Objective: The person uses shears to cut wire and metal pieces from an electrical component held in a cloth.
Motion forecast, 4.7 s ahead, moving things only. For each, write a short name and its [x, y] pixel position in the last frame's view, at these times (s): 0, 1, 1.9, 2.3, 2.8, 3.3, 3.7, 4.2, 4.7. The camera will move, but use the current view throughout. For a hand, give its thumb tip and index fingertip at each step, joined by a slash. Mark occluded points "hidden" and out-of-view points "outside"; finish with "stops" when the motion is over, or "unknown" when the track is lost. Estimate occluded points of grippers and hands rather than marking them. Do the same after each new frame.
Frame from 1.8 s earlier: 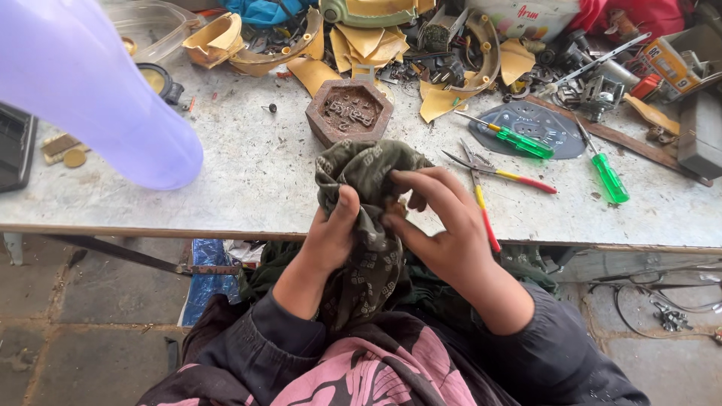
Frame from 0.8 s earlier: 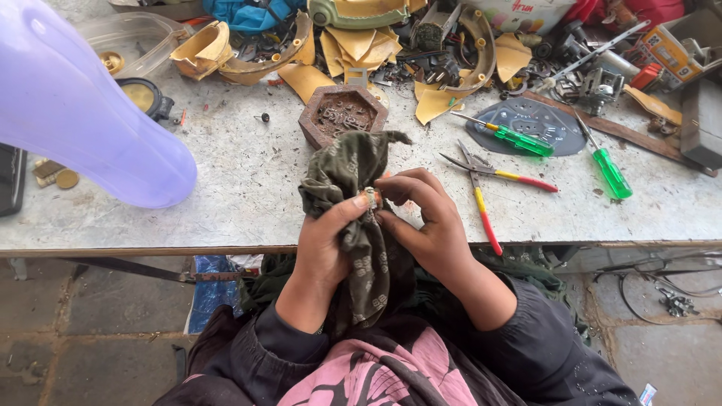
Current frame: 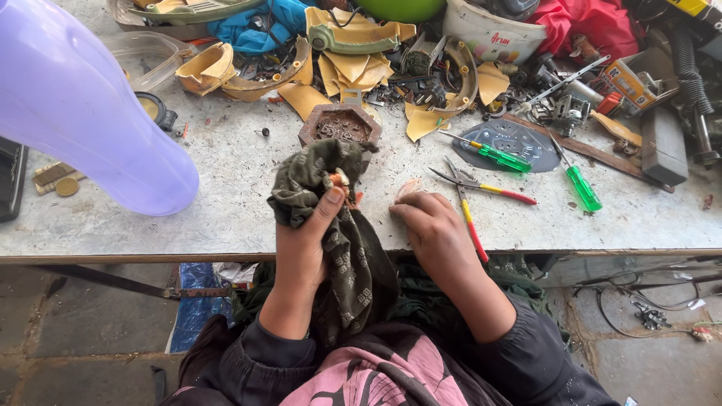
olive green patterned cloth: [336, 226] [294, 225] [285, 193] [292, 185] [288, 185] [281, 184] [277, 185] [275, 191] [290, 201]
small copper coil component: [338, 183] [273, 169] [309, 177] [320, 177] [314, 175] [308, 175] [304, 174] [300, 178] [293, 170]
ball of copper wire: hidden hidden hidden hidden hidden hidden hidden [349, 48] [369, 25]
left hand: [335, 192]/[320, 163] [267, 177]/[257, 161] [314, 185]/[300, 156] [326, 185]/[314, 159] [316, 179]/[302, 155] [308, 179]/[297, 157] [305, 178]/[294, 153] [299, 184]/[285, 160] [288, 177]/[297, 168]
right hand: [404, 221]/[392, 207] [421, 195]/[409, 192] [352, 8]/[345, 8] [336, 23]/outside outside outside outside [367, 46]/outside [376, 97]/[352, 66]

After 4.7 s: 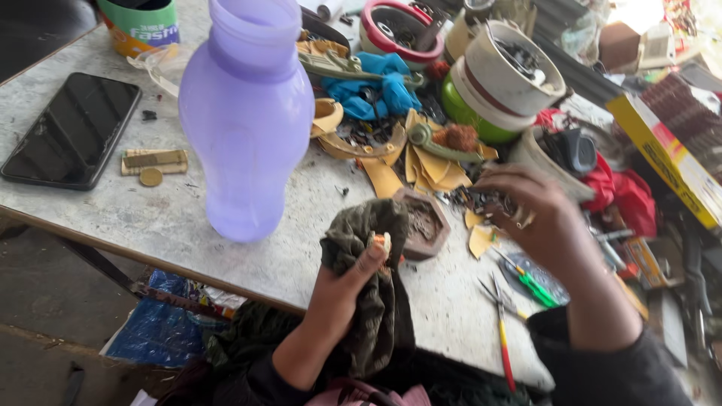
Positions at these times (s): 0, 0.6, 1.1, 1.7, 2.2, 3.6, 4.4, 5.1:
olive green patterned cloth: [367, 271] [422, 326] [445, 341] [475, 351] [486, 362] [476, 348] [472, 362] [456, 343]
small copper coil component: [380, 244] [456, 318] [482, 343] [504, 368] [517, 385] [506, 371] [509, 371] [491, 353]
tuft of copper wire strands: hidden hidden hidden [515, 372] [530, 396] [546, 395] [566, 397] outside
left hand: [378, 252]/[379, 240] [439, 332]/[450, 306] [476, 363]/[479, 331] [502, 392]/[500, 357] [505, 405]/[503, 350] [494, 377]/[500, 358] [494, 375]/[498, 337] [486, 366]/[491, 339]
right hand: [486, 217]/[479, 187] [464, 334]/[473, 323] [513, 356]/[521, 344] [530, 382]/[536, 376] [522, 403]/[534, 365] [527, 393]/[535, 385] [553, 398]/[547, 375] [508, 374]/[511, 355]

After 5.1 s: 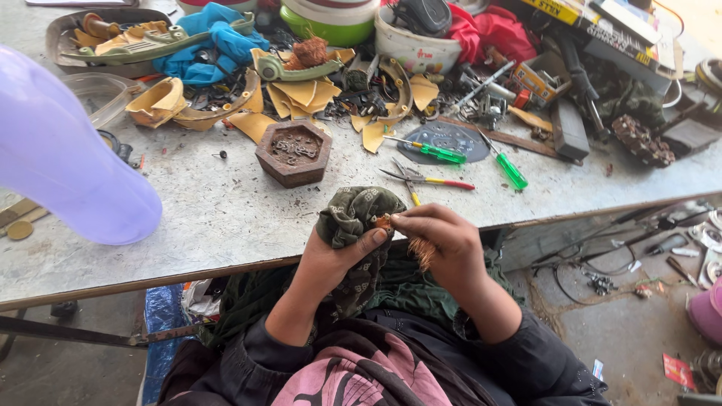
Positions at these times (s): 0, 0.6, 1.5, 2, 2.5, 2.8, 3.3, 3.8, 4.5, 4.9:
olive green patterned cloth: [352, 231] [262, 225] [260, 202] [270, 210] [267, 209] [256, 209] [260, 213] [260, 219] [265, 220] [257, 218]
small copper coil component: [382, 223] [254, 179] [283, 187] [287, 194] [281, 186] [271, 184] [269, 189] [275, 191] stops
ball of copper wire: [310, 51] [310, 51] [285, 52] [287, 37] [253, 35] stops
tuft of copper wire strands: [422, 250] [364, 106] hidden hidden hidden hidden hidden hidden hidden hidden
left hand: [381, 235]/[381, 213] [251, 189]/[245, 174] [280, 194]/[268, 173] [283, 205]/[272, 189] [283, 199]/[278, 186] [277, 199]/[268, 178] [286, 203]/[277, 186] [289, 206]/[276, 186] [298, 209]/[283, 196] [286, 204]/[275, 189]
right hand: [404, 232]/[395, 215] [354, 112]/[348, 100] [291, 61]/[293, 30] [291, 59]/[314, 31] [289, 39]/[296, 23] [281, 170]/[260, 149] [285, 184]/[278, 174] [288, 178]/[283, 168] [283, 173]/[278, 168] [281, 174]/[269, 159]

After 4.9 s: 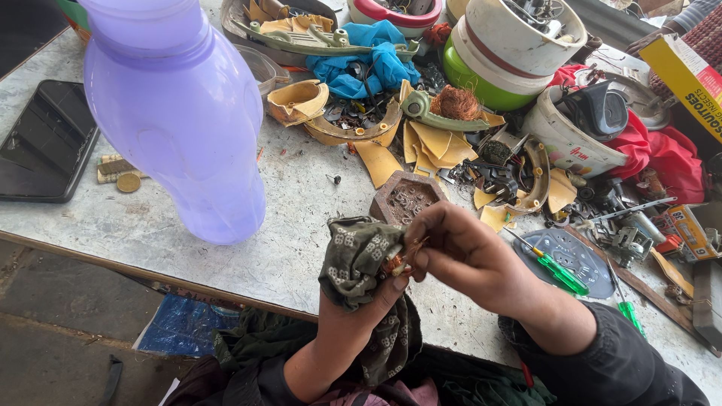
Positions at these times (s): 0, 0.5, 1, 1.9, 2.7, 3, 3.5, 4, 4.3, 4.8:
olive green patterned cloth: [363, 280] [362, 278] [360, 274] [367, 272] [351, 273] [351, 274] [355, 275] [359, 275] [354, 276] [346, 275]
small copper coil component: [396, 266] [394, 267] [385, 258] [393, 256] [382, 244] [373, 250] [368, 246] [373, 257] [373, 252] [363, 244]
left hand: [401, 280]/[392, 255] [402, 281]/[394, 265] [397, 274]/[383, 257] [402, 273]/[386, 253] [390, 274]/[384, 256] [366, 268]/[373, 244] [348, 261]/[368, 239] [353, 257]/[380, 250] [357, 258]/[371, 242] [355, 259]/[356, 236]
right hand: [420, 258]/[410, 233] [415, 272]/[399, 256] [447, 209]/[441, 203] [445, 118]/[478, 75] [393, 263]/[390, 248] [395, 261]/[391, 244] [397, 237]/[398, 220] [390, 251]/[379, 237] [387, 246]/[379, 231] [376, 269]/[359, 228]

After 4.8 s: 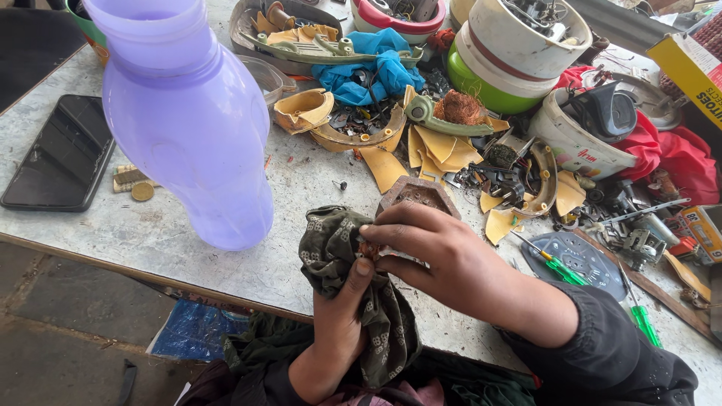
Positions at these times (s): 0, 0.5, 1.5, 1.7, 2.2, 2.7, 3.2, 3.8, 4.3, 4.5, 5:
small copper coil component: [369, 249] [367, 248] [371, 243] [376, 245] [384, 248] [386, 253] [386, 259] [389, 256] [383, 257] [385, 257] [387, 263]
left hand: [361, 264]/[362, 242] [358, 258]/[366, 244] [368, 258]/[370, 241] [372, 263]/[375, 245] [385, 270]/[377, 246] [388, 273]/[381, 254] [389, 278]/[384, 259] [388, 277]/[386, 256] [391, 277]/[386, 258] [390, 278]/[387, 259] [391, 280]/[382, 256]
right hand: [381, 273]/[364, 233] [388, 254]/[380, 241] [433, 208]/[421, 197] [420, 254]/[415, 219] [409, 263]/[411, 248] [411, 270]/[401, 253] [409, 264]/[404, 244] [412, 248]/[409, 235] [407, 261]/[401, 247] [401, 265]/[388, 232] [397, 263]/[392, 252]

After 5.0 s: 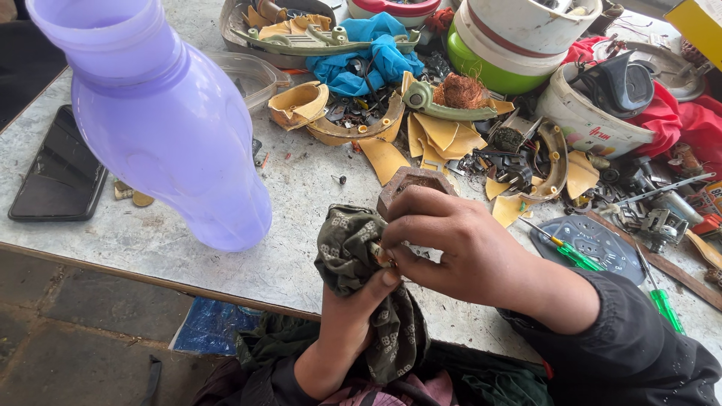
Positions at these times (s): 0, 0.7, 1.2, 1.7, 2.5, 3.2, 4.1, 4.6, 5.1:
olive green patterned cloth: [361, 276] [354, 276] [351, 279] [352, 279] [346, 278] [363, 279] [380, 282] [363, 283] [370, 284]
small copper coil component: [385, 256] [375, 246] [382, 258] [382, 259] [373, 248] [379, 245] [404, 265] [373, 249] [386, 250]
left hand: [391, 273]/[383, 248] [375, 264]/[373, 244] [392, 279]/[377, 256] [394, 279]/[378, 256] [378, 268]/[364, 244] [376, 260]/[376, 237] [398, 275]/[397, 254] [356, 254]/[366, 238] [374, 261]/[376, 235]
right hand: [393, 257]/[387, 246] [393, 259]/[388, 229] [402, 268]/[401, 252] [402, 260]/[401, 247] [395, 247]/[392, 235] [392, 238]/[395, 234] [440, 225]/[433, 223] [446, 193]/[451, 183] [433, 206]/[427, 186]

